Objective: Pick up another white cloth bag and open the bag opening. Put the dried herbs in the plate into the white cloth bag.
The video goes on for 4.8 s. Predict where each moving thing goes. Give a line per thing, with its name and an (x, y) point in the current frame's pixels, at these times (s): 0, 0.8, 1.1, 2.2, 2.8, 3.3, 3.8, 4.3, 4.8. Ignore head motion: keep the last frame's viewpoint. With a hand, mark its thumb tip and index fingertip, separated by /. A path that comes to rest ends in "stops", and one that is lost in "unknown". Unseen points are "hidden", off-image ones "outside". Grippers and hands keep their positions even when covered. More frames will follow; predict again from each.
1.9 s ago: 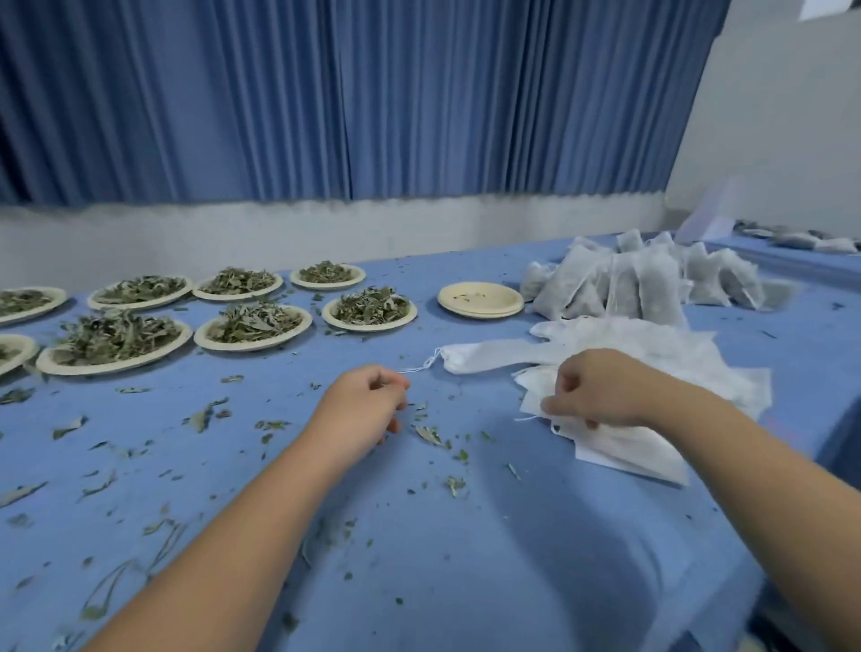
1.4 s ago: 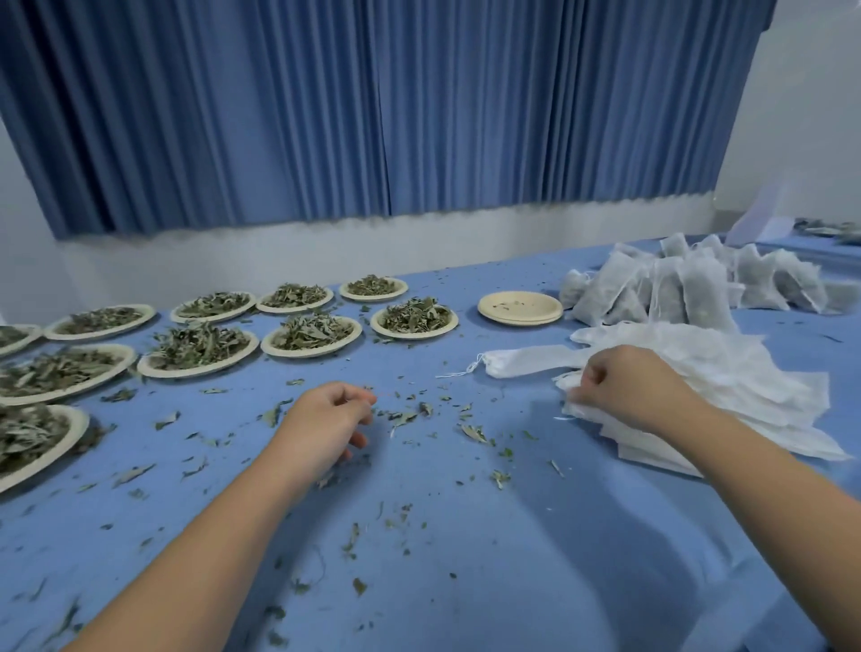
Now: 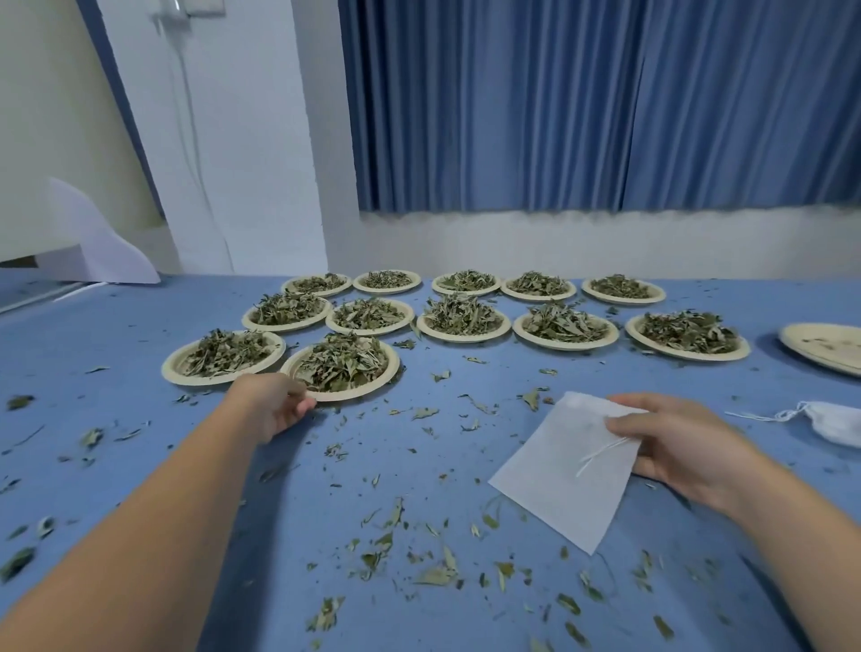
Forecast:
white cloth drawstring bag: (570, 467) (725, 398) (729, 396) (534, 381) (556, 301) (560, 386) (548, 394) (569, 405) (559, 401)
paper plate of dried herbs: (342, 368) (585, 490) (631, 557) (648, 563) stops
left hand: (300, 396)/(298, 393) (497, 477)/(507, 483) (536, 513)/(542, 515) (514, 358)/(527, 388) (523, 354)/(526, 379) (552, 396)/(536, 410) (527, 377)/(531, 392) (547, 384)/(555, 385) (532, 376)/(535, 382)
right hand: (605, 423)/(597, 409) (768, 373)/(768, 364) (772, 366)/(770, 354) (568, 367)/(554, 313) (576, 337)/(566, 323) (571, 382)/(573, 355) (563, 392)/(551, 358) (577, 411)/(571, 382) (589, 495)/(560, 435)

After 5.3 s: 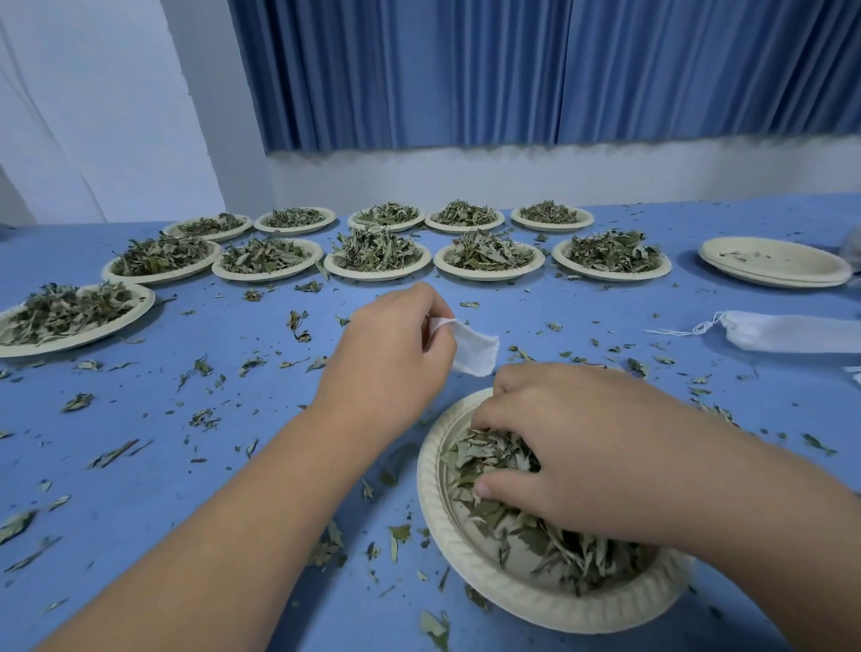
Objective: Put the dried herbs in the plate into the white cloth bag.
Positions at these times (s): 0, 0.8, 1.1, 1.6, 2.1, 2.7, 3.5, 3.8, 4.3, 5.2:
white cloth drawstring bag: (470, 347) (469, 350) (452, 341) (458, 347) (463, 351) (481, 355) (477, 341) (476, 330) stops
handful of dried herbs: (500, 457) (500, 455) (528, 409) (516, 390) (515, 388) (513, 394) (509, 382) (502, 378) (512, 366) (490, 371)
left hand: (440, 317)/(444, 327) (439, 321)/(445, 331) (421, 311)/(428, 323) (464, 337)/(470, 350) (465, 338)/(466, 356) (484, 351)/(491, 370) (484, 336)/(493, 352) (480, 328)/(485, 346) (482, 329)/(494, 344) (471, 319)/(491, 321)
right hand: (454, 477)/(471, 439) (455, 453)/(482, 451) (478, 411)/(469, 406) (488, 361)/(502, 379) (501, 360)/(506, 374) (488, 358)/(509, 389) (470, 363)/(470, 356) (442, 409)/(462, 335) (502, 362)/(486, 350) (489, 349)/(459, 328)

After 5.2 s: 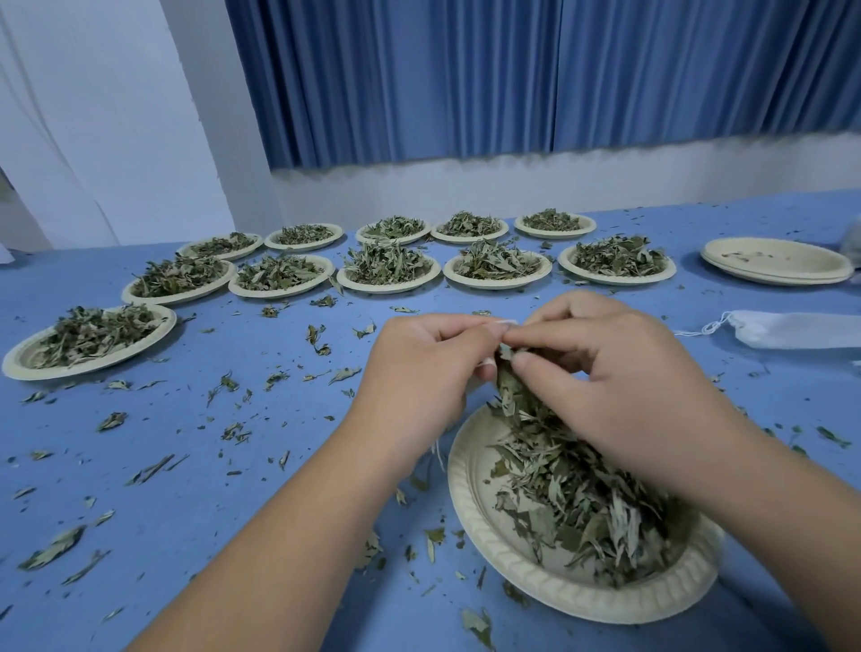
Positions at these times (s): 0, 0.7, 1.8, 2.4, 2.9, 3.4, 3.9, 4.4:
white cloth drawstring bag: (496, 341) (497, 343) (514, 341) (520, 350) (515, 348) (507, 341) (512, 346) (520, 345)
handful of dried herbs: (514, 376) (520, 373) (541, 360) (553, 358) (544, 351) (517, 356) (519, 357) (530, 345)
left hand: (493, 327)/(512, 329) (499, 332)/(520, 334) (509, 330)/(533, 329) (519, 336)/(544, 333) (512, 332)/(539, 331) (502, 330)/(526, 332) (505, 335)/(530, 338) (512, 335)/(534, 335)
right hand: (513, 356)/(482, 336) (506, 342)/(513, 350) (528, 355)/(519, 357) (528, 350)/(520, 358) (520, 356)/(519, 345) (520, 352)/(518, 339) (512, 351)/(516, 351) (518, 355)/(537, 325)

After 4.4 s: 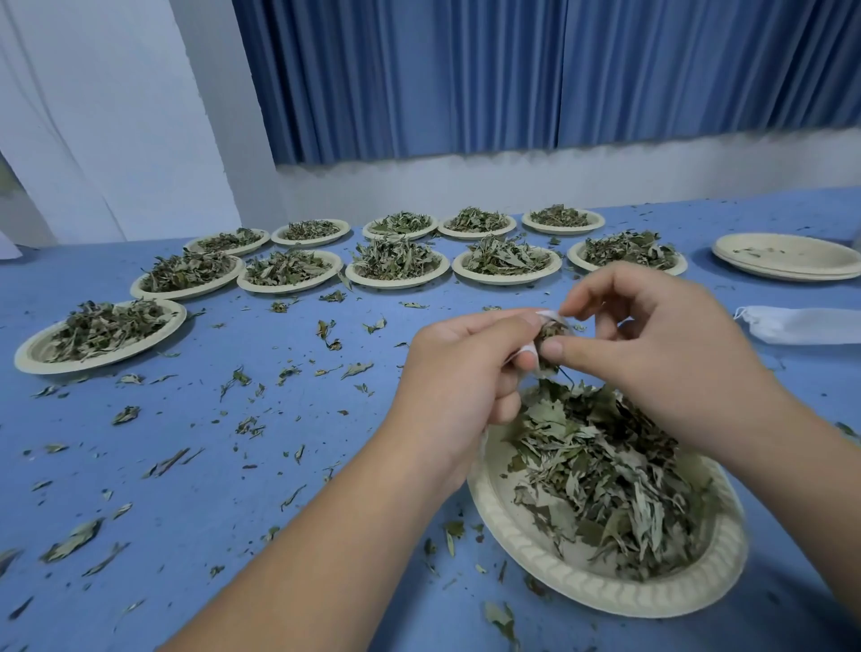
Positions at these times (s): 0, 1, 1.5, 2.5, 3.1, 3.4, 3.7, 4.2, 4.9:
white cloth drawstring bag: (538, 339) (523, 330) (534, 334) (536, 333) (492, 305) (503, 308) (506, 315) (511, 323) (511, 328)
handful of dried herbs: (550, 339) (528, 333) hidden hidden (497, 295) (501, 305) (503, 313) (506, 316) (506, 320)
handful of dried herbs: hidden hidden hidden hidden hidden (599, 419) (599, 419) (574, 479) (559, 482)
left hand: (531, 329)/(553, 329) (499, 300)/(523, 302) (522, 302)/(542, 306) (529, 301)/(556, 298) (469, 268)/(493, 268) (476, 277)/(502, 279) (482, 285)/(506, 286) (487, 291)/(513, 291) (491, 297)/(514, 300)
right hand: (538, 348)/(558, 318) (493, 322)/(492, 321) (518, 322)/(510, 319) (526, 333)/(504, 325) (620, 396)/(563, 360) (572, 461)/(533, 384) (569, 506)/(516, 393) (553, 561)/(502, 430) (537, 536)/(499, 440)

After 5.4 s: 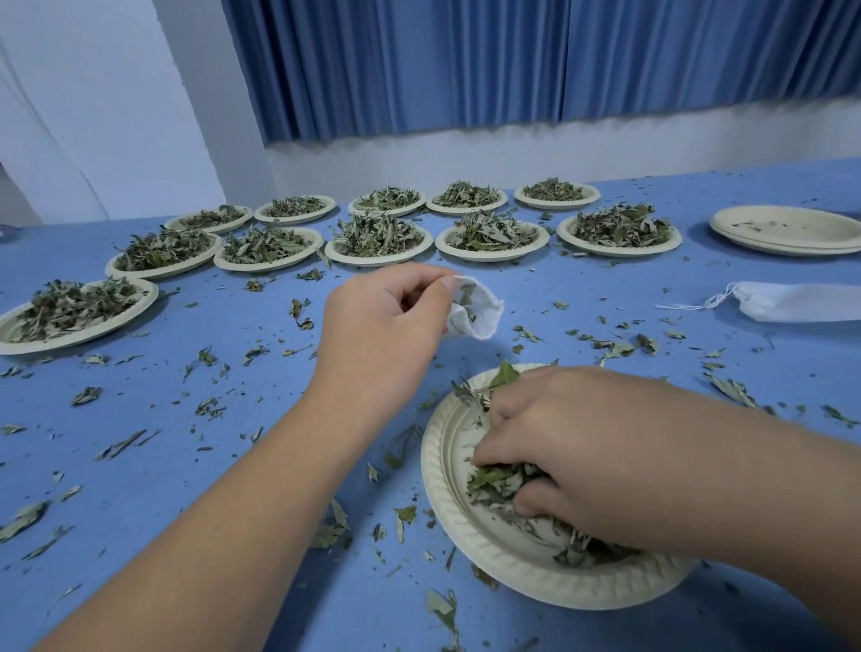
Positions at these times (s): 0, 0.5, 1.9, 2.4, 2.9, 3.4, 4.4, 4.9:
white cloth drawstring bag: (474, 309) (468, 306) (496, 322) (379, 326) (505, 327) (492, 327) (488, 319) (488, 313)
handful of dried herbs: (511, 481) (523, 440) (533, 371) (536, 373) (524, 380) (510, 378) (511, 356) (525, 326)
left hand: (451, 272)/(474, 277) (443, 270)/(467, 273) (503, 298)/(526, 306) (510, 306)/(533, 316) (500, 311)/(517, 318) (486, 311)/(500, 314) (479, 297)/(504, 299) (478, 299)/(502, 297)
right hand: (493, 493)/(492, 469) (490, 455)/(473, 433) (525, 333)/(529, 352) (502, 336)/(509, 327) (504, 339)/(516, 327) (501, 370)/(505, 336) (508, 329)/(530, 278) (507, 352)/(502, 313)

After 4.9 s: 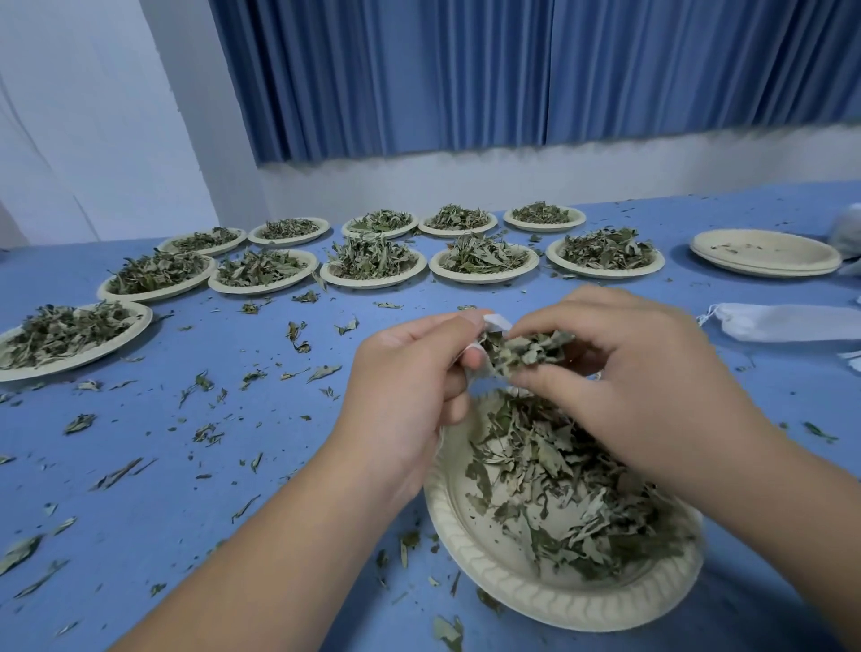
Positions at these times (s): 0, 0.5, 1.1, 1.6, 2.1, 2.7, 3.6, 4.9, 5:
white cloth drawstring bag: (486, 339) (486, 337) (491, 345) (503, 346) (541, 373) (497, 332) (512, 356) (511, 349) (523, 355)
handful of dried herbs: (522, 351) (522, 341) (518, 351) (516, 351) (545, 377) (515, 341) (526, 340) (507, 338) hidden
left hand: (476, 325)/(499, 323) (485, 321)/(512, 323) (489, 328)/(516, 331) (492, 340)/(523, 338) (536, 339)/(558, 352) (472, 313)/(496, 311) (501, 329)/(528, 327) (490, 305)/(523, 313) (505, 317)/(543, 321)
right hand: (506, 376)/(500, 339) (506, 354)/(494, 323) (514, 365)/(493, 339) (510, 345)/(521, 307) (524, 368)/(517, 369) (507, 378)/(522, 332) (511, 364)/(509, 352) (499, 368)/(479, 334) (497, 363)/(490, 345)

